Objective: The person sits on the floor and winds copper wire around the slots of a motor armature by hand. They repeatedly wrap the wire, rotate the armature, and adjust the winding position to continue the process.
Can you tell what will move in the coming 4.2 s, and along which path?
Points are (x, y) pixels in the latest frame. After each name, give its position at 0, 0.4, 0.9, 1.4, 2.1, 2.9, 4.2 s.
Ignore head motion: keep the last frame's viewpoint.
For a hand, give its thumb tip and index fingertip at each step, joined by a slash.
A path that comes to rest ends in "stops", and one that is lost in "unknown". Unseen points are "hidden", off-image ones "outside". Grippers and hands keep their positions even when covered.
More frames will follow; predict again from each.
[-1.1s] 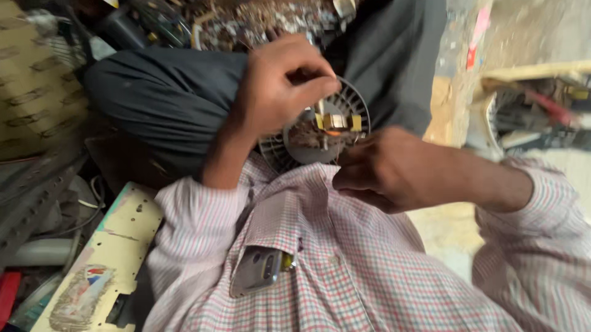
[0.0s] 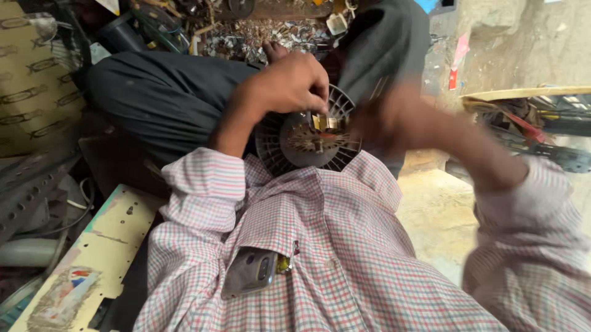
motor armature with metal shaft: (323, 127) (329, 131) (323, 127) (330, 131) (329, 134) (328, 117) (333, 135)
thin copper wire: (349, 134) (342, 136) (330, 139) (372, 106) (332, 104) hidden hidden
left hand: (342, 99)/(336, 88) (308, 117)/(301, 125) (330, 149)/(333, 140) (344, 83)/(341, 82) (322, 147)/(319, 142) (319, 121)/(315, 114) (318, 136)/(318, 130)
right hand: (358, 133)/(349, 125) (337, 78)/(332, 77) (351, 157)/(347, 149) (394, 105)/(398, 100) (353, 65)/(351, 60) (325, 35)/(323, 31) outside

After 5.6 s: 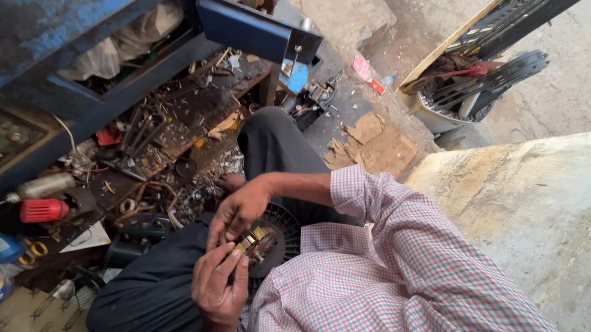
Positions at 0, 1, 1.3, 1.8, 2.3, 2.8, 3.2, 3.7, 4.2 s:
motor armature with metal shaft: (249, 243) (240, 257) (237, 253) (239, 256) (239, 252) (253, 243) (233, 253) (233, 250) (236, 257)
thin copper wire: hidden (262, 250) (251, 246) (234, 240) (237, 227) (276, 265) (267, 260) (256, 253) (244, 247)
left hand: (244, 257)/(238, 252) (257, 263)/(248, 260) (236, 245)/(225, 246) (250, 268)/(247, 269) (247, 260)/(240, 267) (244, 232)/(240, 229) (225, 234)/(216, 236) (234, 263)/(228, 259) (256, 271)/(251, 265)
right hand: (228, 242)/(213, 253) (281, 247)/(267, 253) (232, 208)/(227, 206) (245, 235)/(236, 232) (247, 216)/(245, 209) (289, 261)/(280, 260) (241, 205)/(234, 205) (235, 210)/(233, 208) (259, 233)/(252, 235)

